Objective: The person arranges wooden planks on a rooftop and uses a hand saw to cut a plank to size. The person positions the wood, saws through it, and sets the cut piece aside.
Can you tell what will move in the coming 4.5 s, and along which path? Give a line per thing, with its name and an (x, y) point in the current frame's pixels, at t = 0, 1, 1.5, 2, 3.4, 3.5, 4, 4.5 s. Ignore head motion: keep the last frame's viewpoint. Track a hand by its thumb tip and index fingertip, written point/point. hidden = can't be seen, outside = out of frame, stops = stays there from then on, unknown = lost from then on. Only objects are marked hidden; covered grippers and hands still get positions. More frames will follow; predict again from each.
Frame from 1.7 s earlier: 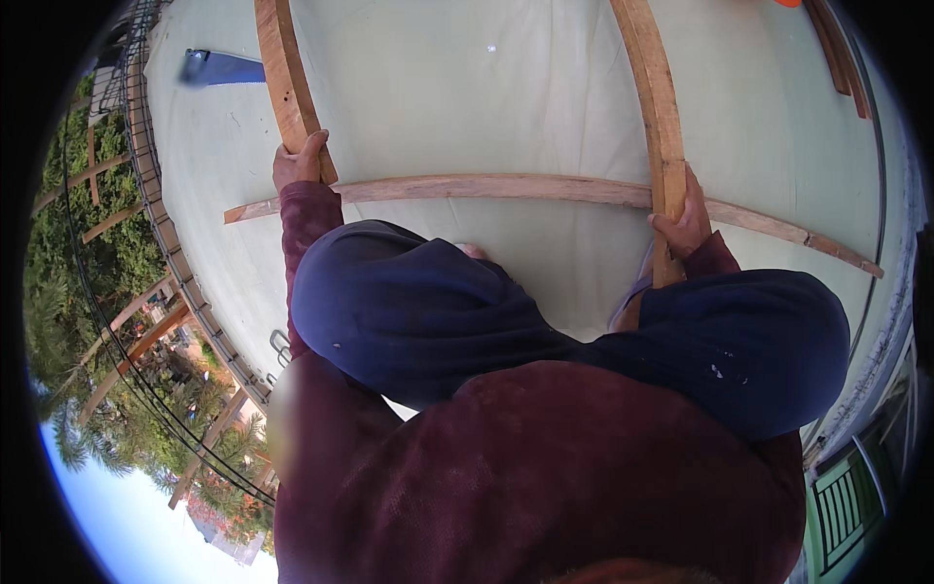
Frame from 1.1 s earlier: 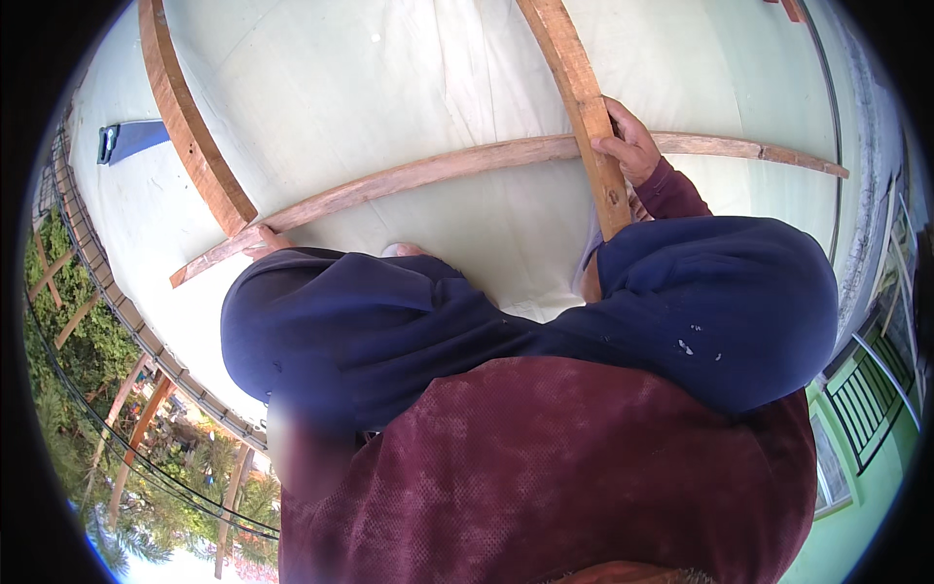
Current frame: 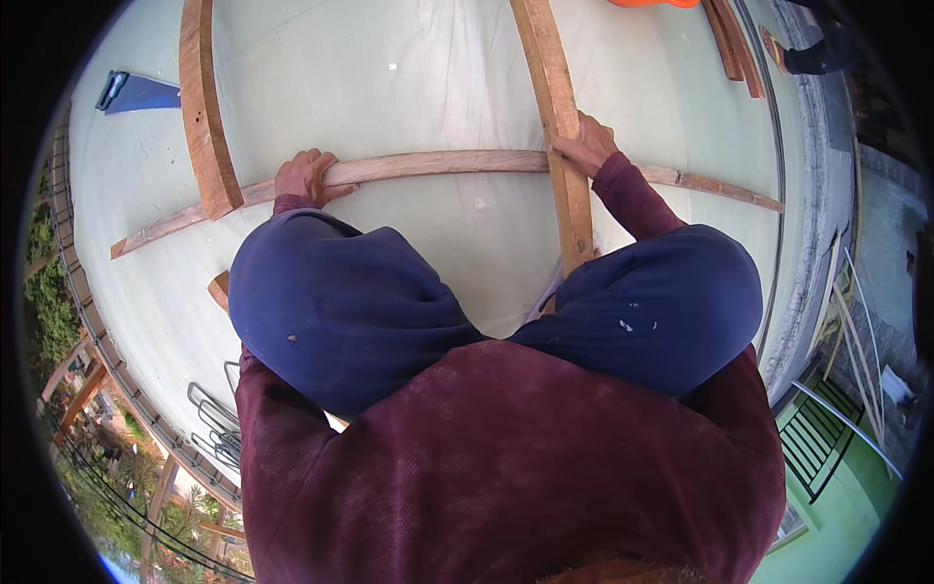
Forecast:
thin pale wooden batten: (460, 161) (427, 165) (474, 139) (455, 130) (382, 139) (382, 139) (382, 139) (356, 170)
wide reddish wooden plank: (197, 66) (197, 66) (197, 66) (197, 66) (224, 98) (227, 101) (224, 97) (228, 89)
long tan wooden beam: (549, 70) outside stops
left hand: (351, 187)/(330, 167) (372, 201)/(348, 158) (427, 160)/(416, 139) (424, 150)/(412, 127) (214, 152)/(225, 167) (222, 144)/(233, 161) (220, 139)/(243, 147) (233, 138)/(249, 142)
right hand: (550, 144)/(555, 126) (590, 148)/(579, 120) (579, 141)/(571, 121) (575, 121)/(563, 101) (518, 47)/(517, 52) (527, 55)/(530, 59) (515, 102)/(492, 68) (413, 164)/(379, 156)

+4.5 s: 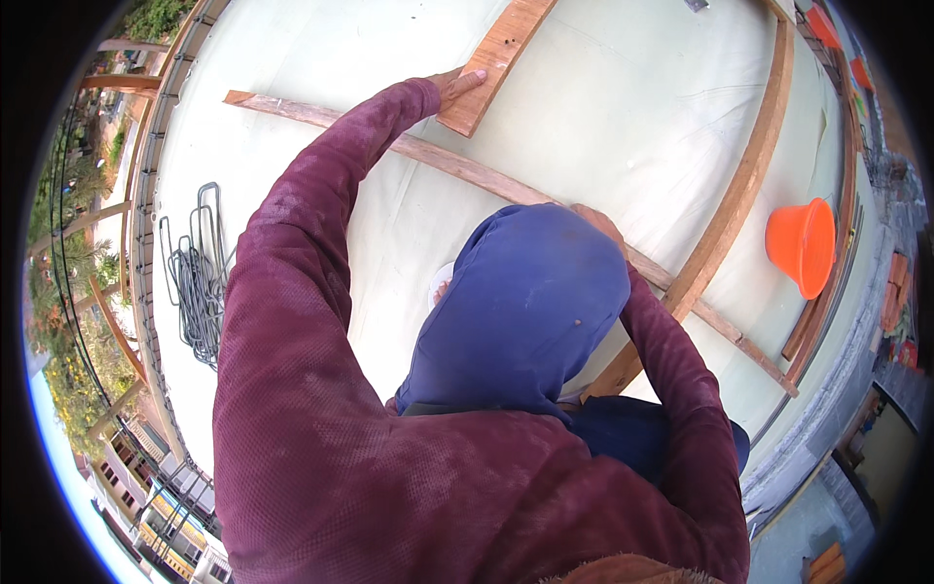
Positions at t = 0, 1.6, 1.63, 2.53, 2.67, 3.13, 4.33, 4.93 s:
thin pale wooden batten: (547, 203) (555, 174) (554, 174) (622, 227) stops
wide reddish wooden plank: (514, 29) (496, 57) (500, 53) (536, 7) (535, 14) (541, 1) outside outside
left hand: (490, 71)/(479, 80) (496, 88)/(466, 74) (495, 90)/(465, 80) (496, 81)/(489, 73) (480, 71)/(476, 64) (501, 63)/(494, 59) (456, 99)/(447, 70) (472, 99)/(466, 71)
right hand: (570, 233)/(557, 204) (579, 227)/(574, 191) (579, 227)/(574, 192) (659, 326)/(665, 345) (662, 262)/(688, 273) (695, 344)/(677, 281) unknown

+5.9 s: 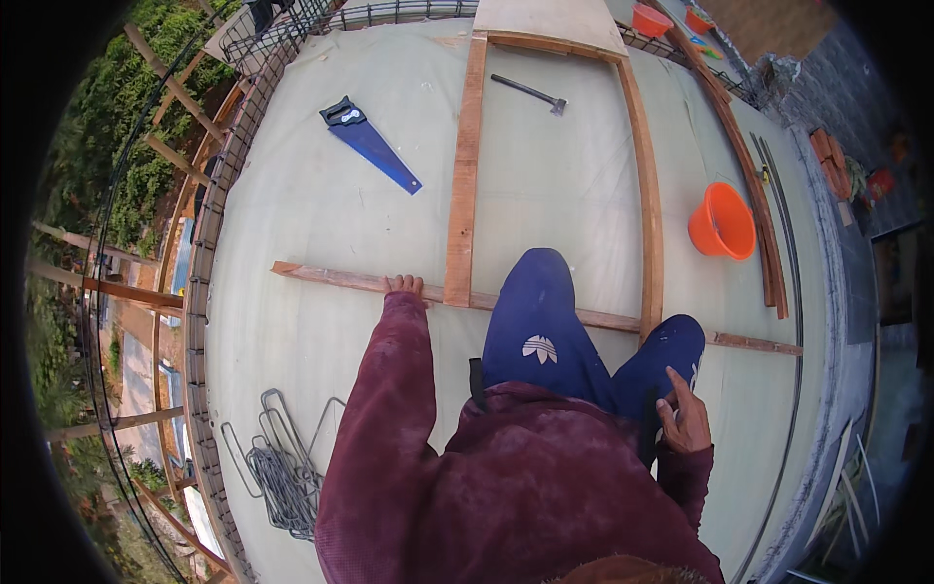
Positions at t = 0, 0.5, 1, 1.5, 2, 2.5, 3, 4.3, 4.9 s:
thin pale wooden batten: (584, 315) (496, 308) (531, 315) stops
short plank with white stain: (414, 441) (414, 441) (414, 441) (414, 441) (414, 441) (414, 441) (382, 420) (603, 244) (557, 299)
left hand: (427, 306)/(418, 283) (426, 312)/(417, 291) (461, 258)/(441, 234) (463, 272)/(457, 245) (461, 267)/(456, 243) (414, 397)/(367, 375) (390, 440)/(355, 417) (498, 276)/(522, 252) (499, 286)/(525, 260)
right hand: (664, 405)/(670, 370) (661, 397)/(664, 368) (660, 381)/(668, 357) (658, 382)/(666, 358) (657, 379)/(665, 356) (638, 274)/(647, 251) (620, 272)/(627, 249) (581, 299)/(615, 273) (532, 374)/(577, 335)

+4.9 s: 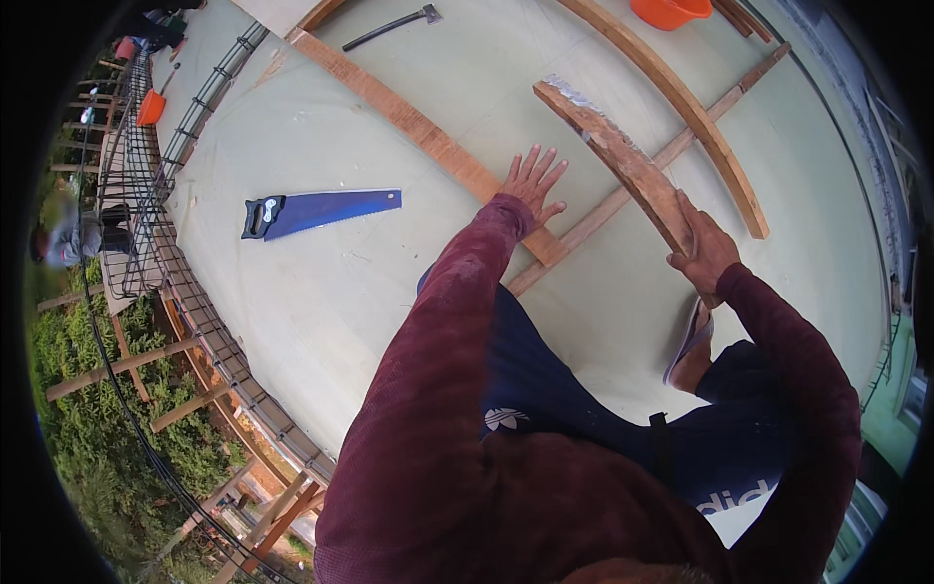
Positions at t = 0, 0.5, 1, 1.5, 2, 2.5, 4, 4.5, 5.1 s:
wide reddish wooden plank: (416, 126) (416, 126) (432, 148) (420, 148) (426, 141) (422, 143) (438, 156) stops
short plank with white stain: (636, 172) (578, 258) (581, 269) (584, 267) (546, 260) (514, 245) (545, 250) stops
blue hand saw with black handle: (317, 210) (317, 210) (317, 210) (317, 210) (317, 210) (307, 218) (566, 265) outside (554, 365)
left hand: (563, 202)/(563, 159) (557, 193)/(549, 143) (542, 186)/(516, 171) (528, 185)/(502, 188) (537, 181)/(526, 173) (367, 199)/(362, 176) unknown
right hand: (675, 258)/(681, 191) (588, 308)/(584, 255) (565, 313)/(564, 261) (551, 311)/(560, 257) (515, 249)/(536, 208) (523, 242)/(543, 208) (672, 323)/(610, 277) (661, 508)/(699, 473) (532, 427)/(555, 412)

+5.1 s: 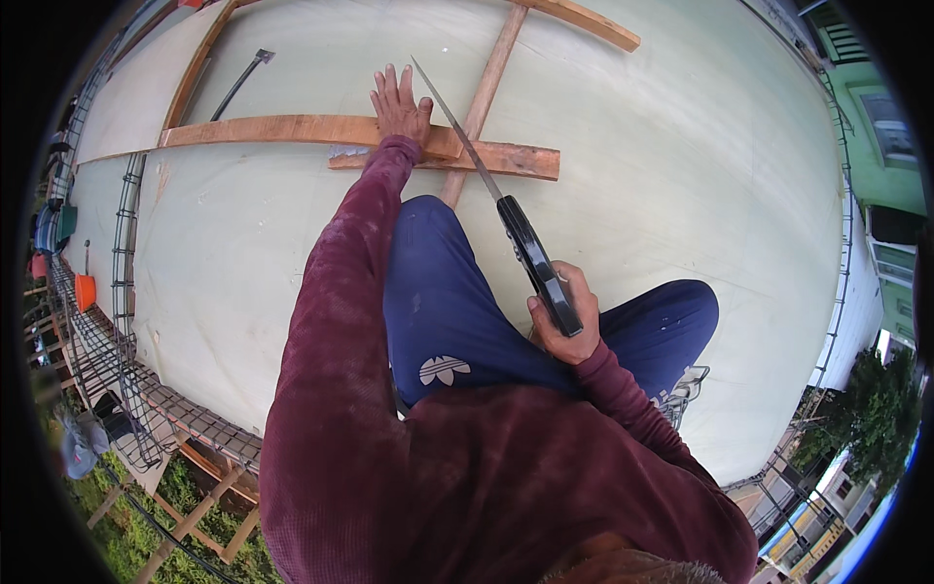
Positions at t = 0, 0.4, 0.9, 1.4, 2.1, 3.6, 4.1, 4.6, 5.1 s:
blue hand saw with black handle: (496, 194) (490, 210) (494, 203) (496, 210) (501, 227) (494, 202) (503, 222) (504, 224) (471, 162)
left hand: (429, 96)/(404, 66) (437, 102)/(411, 70) (429, 116)/(417, 105) (439, 129)/(427, 127) (435, 130)/(429, 129) (439, 128)/(431, 129) (435, 126)/(425, 127) (437, 130)/(429, 130) (376, 86)/(353, 82)
right hand: (535, 298)/(546, 267) (529, 321)/(538, 268) (537, 316)/(542, 266) (538, 313)/(543, 264) (548, 334)/(551, 284) (538, 313)/(535, 285) (545, 322)/(539, 287) (551, 321)/(545, 288) (524, 264)/(521, 250)

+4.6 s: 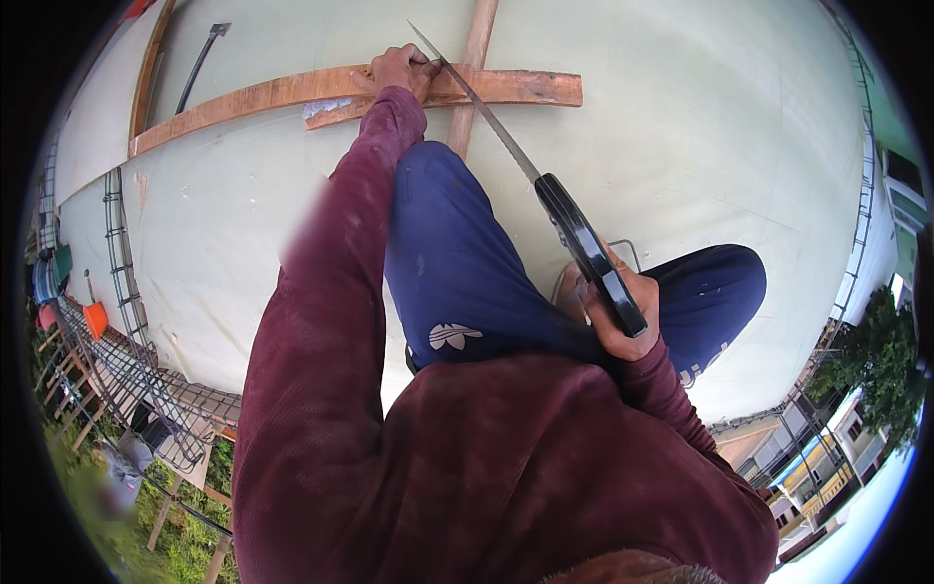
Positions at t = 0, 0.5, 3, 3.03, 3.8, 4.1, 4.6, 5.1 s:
blue hand saw with black handle: (530, 171) (485, 102) (478, 87) (476, 90) (567, 193) (503, 110) stops
left hand: (433, 66)/(423, 67) (353, 31)/(326, 31) (372, 41)/(357, 42) (372, 46)/(357, 47) (362, 47)/(348, 48) (371, 44)/(358, 46) stops
right hand: (589, 277)/(582, 241) (554, 212)/(550, 196) (550, 200)/(539, 176) (550, 202)/(540, 178) (616, 283)/(613, 234) (577, 219)/(565, 171) (571, 211)/(567, 196) (575, 211)/(572, 197)

